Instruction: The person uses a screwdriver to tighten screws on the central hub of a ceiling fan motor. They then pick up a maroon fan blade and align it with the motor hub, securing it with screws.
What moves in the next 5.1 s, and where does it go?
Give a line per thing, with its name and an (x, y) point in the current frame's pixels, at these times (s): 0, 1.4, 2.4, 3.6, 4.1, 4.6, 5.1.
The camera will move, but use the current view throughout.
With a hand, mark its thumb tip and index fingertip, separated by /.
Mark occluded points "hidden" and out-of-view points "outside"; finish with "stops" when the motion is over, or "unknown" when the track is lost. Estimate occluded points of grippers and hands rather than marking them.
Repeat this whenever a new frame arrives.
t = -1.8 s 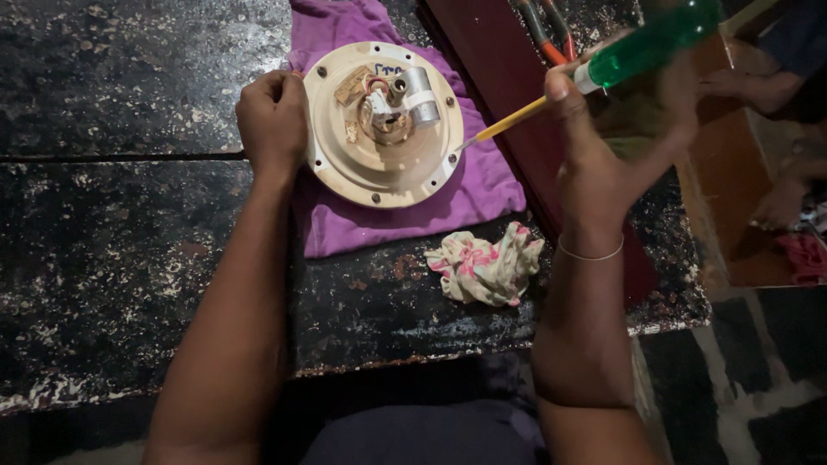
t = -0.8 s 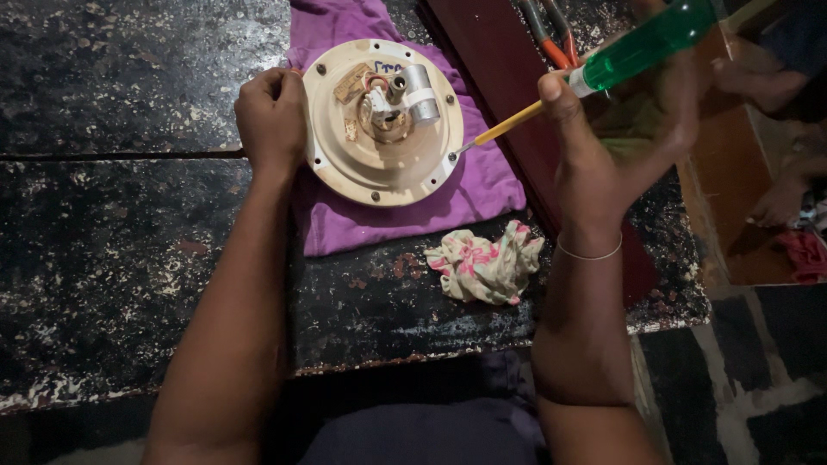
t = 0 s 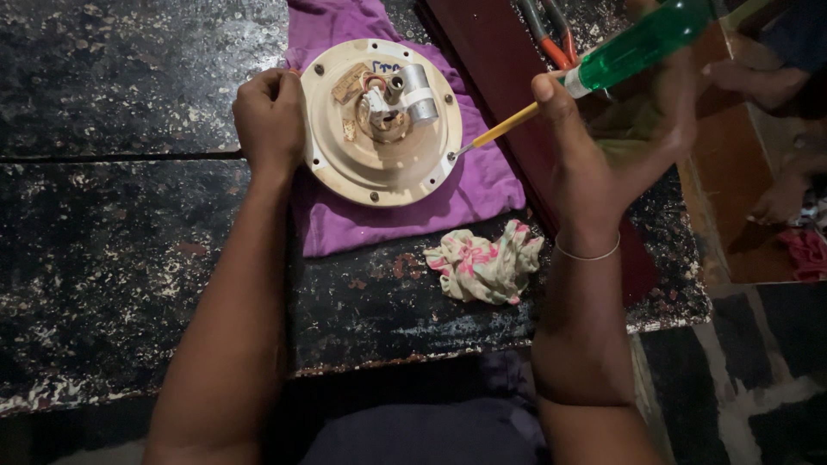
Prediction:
green-handled screwdriver with yellow shaft: (575, 83) (559, 76) (560, 70) (564, 76) stops
right hand: (539, 75)/(632, 21) (539, 84)/(595, 31) (565, 87)/(697, 39) (542, 99)/(691, 27) (564, 95)/(708, 34) (577, 87)/(715, 17) (572, 89)/(698, 46)

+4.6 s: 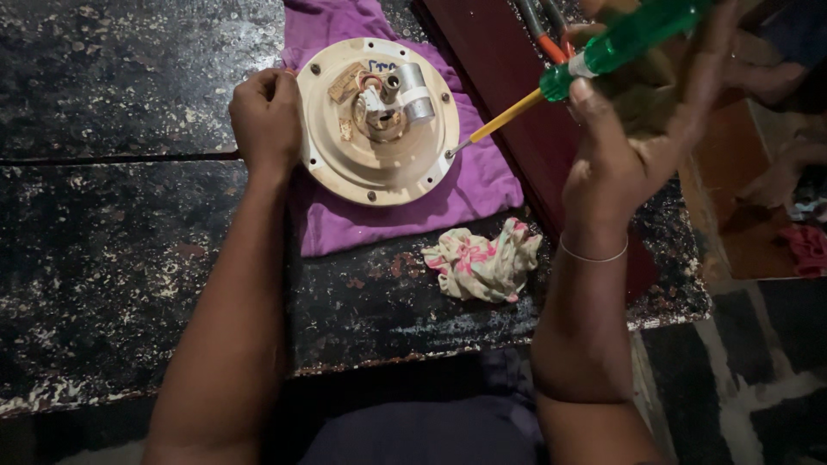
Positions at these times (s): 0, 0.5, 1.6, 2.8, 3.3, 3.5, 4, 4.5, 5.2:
right hand: (574, 81)/(713, 8) (569, 84)/(696, 38) (559, 79)/(704, 24) (563, 91)/(696, 46) (570, 87)/(685, 39) (575, 93)/(703, 25) (583, 86)/(723, 28) (580, 85)/(718, 21) (571, 89)/(708, 34)

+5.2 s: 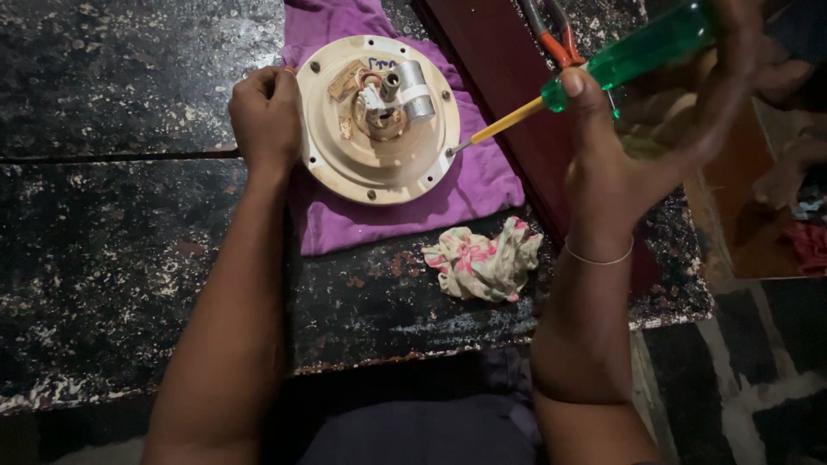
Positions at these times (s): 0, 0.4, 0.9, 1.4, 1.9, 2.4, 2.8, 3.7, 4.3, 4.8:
green-handled screwdriver with yellow shaft: (571, 85) (571, 80) (568, 76) (574, 75) (572, 81) (573, 81) (577, 78) (667, 68) (725, 75) (674, 112)
right hand: (570, 84)/(709, 26) (587, 80)/(727, 5) (596, 73)/(714, 3) (608, 75)/(731, 17) (599, 77)/(724, 21) (590, 86)/(707, 32) (614, 82)/(726, 27) (708, 77)/outside (738, 59)/(794, 69) (676, 117)/(694, 129)

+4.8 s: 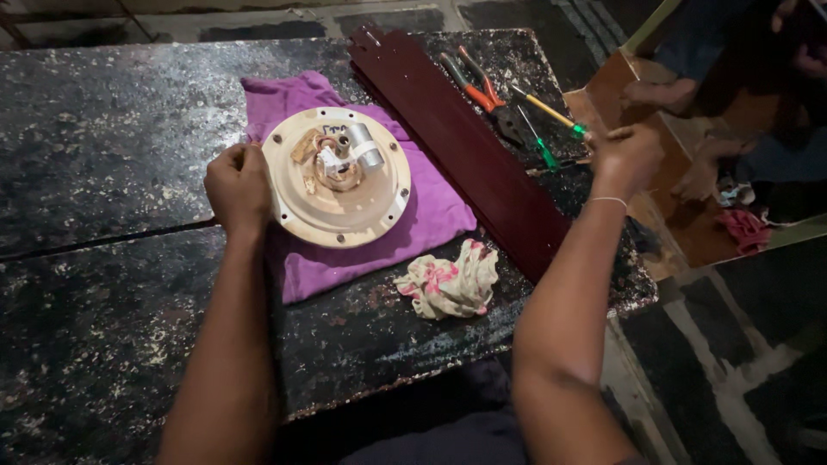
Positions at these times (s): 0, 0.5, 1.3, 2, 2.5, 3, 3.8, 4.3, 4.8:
green-handled screwdriver with yellow shaft: (583, 133) (562, 146) stops
small metal screw: (404, 192) (404, 192) (397, 190) (402, 195) (400, 197) hidden hidden (426, 184) (426, 184)
right hand: (590, 137)/(607, 144) (572, 148)/(598, 141) (397, 191)/(408, 180) (407, 200)/(399, 189) (401, 200)/(400, 187) (443, 158)/(434, 145) (431, 179)/(430, 169) (443, 156)/(466, 117) (433, 171)/(466, 114)

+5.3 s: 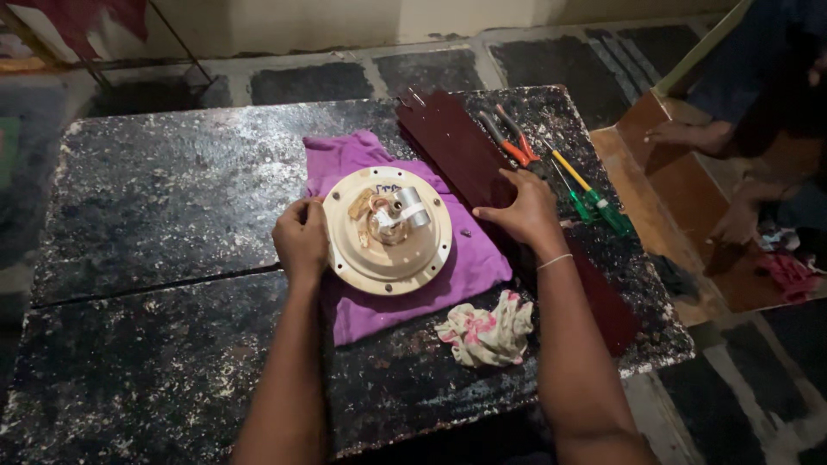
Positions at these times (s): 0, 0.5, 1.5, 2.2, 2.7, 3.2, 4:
maroon fan blade: (510, 207) (509, 207) (512, 205) (520, 223) (585, 238) (615, 381) (598, 363)
crumpled white and pink rag: (487, 332) (487, 332) (487, 332) (487, 332) (487, 332) (487, 353) (387, 374)
left hand: (313, 202)/(318, 199) (314, 204)/(320, 200) (314, 204)/(319, 201) (312, 205)/(318, 200) (270, 216)/(278, 200) (472, 356)/(463, 350) (469, 407)/(467, 361)
right hand: (477, 216)/(506, 171) (481, 222)/(508, 173) (487, 227)/(522, 172) (519, 185)/(528, 171) (593, 203)/(600, 183) (620, 337)/(608, 306) (602, 342)/(590, 313)

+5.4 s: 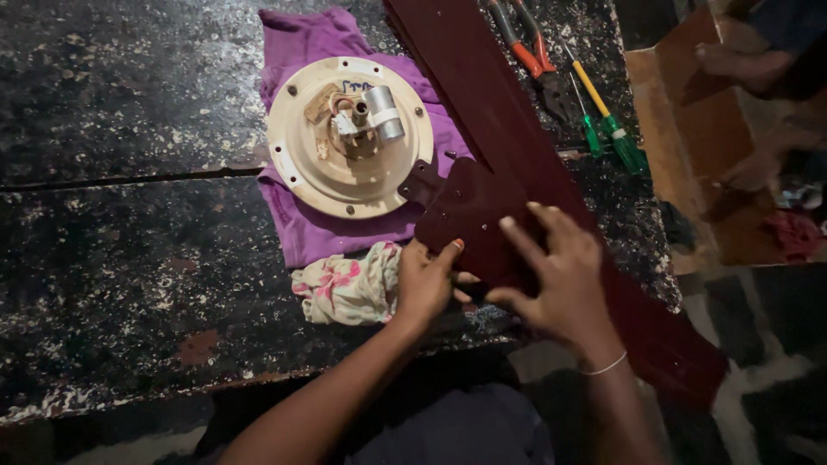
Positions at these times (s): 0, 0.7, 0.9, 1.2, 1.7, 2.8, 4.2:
maroon fan blade: (565, 282) (556, 284) (556, 285) (557, 287) (559, 280) (558, 275) (558, 264)
left hand: (460, 241)/(461, 230) (397, 214)/(406, 209) (391, 206)/(399, 196) (391, 207)/(396, 194) (383, 182)/(393, 186) (399, 195)/(394, 182) (422, 207)/(407, 188)
right hand: (490, 288)/(509, 219) (490, 298)/(476, 232) (489, 297)/(475, 232) (489, 298)/(476, 231) (493, 298)/(480, 231) (506, 301)/(483, 231) (505, 292)/(481, 225)

